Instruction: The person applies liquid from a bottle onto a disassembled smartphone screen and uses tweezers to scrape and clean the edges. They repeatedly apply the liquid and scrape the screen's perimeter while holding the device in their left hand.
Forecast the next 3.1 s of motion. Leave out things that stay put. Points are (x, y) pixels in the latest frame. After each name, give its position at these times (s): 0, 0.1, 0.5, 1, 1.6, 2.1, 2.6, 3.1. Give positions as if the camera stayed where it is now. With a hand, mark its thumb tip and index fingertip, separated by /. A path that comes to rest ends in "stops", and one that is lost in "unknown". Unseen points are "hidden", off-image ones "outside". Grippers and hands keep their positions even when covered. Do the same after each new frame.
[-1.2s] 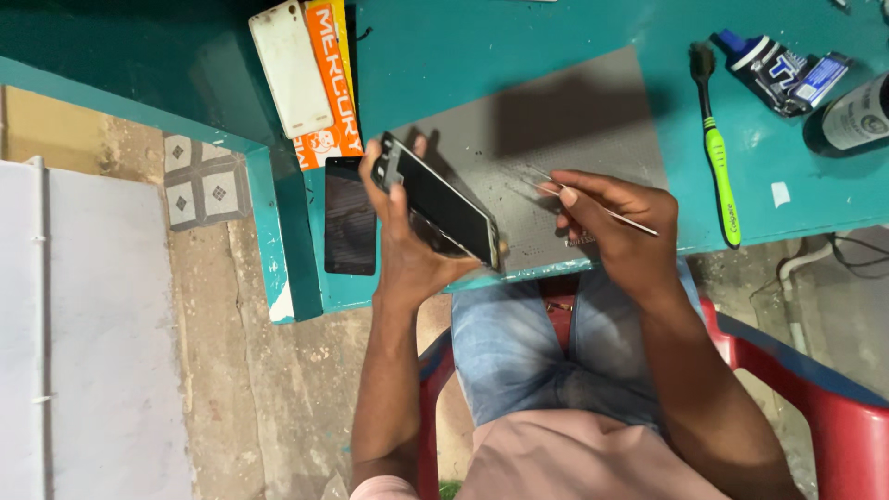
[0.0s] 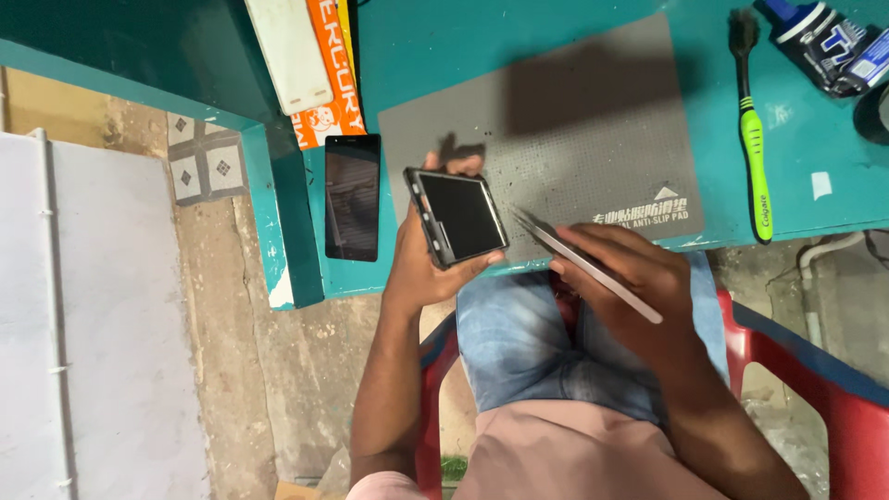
metal tweezers: (586, 264) (591, 270) (576, 285) (572, 293) (571, 283) (558, 280) (556, 280) (546, 272)
left hand: (504, 258)/(436, 154) (503, 258)/(442, 152) (509, 258)/(454, 158) (501, 261)/(468, 167) (505, 263)/(472, 172) stops
right hand: (555, 266)/(561, 234) (560, 272)/(561, 254) (553, 292)/(554, 249) (552, 291)/(559, 261) (549, 274)/(552, 249) (538, 273)/(543, 246) (531, 265)/(534, 248) (527, 260)/(530, 240)

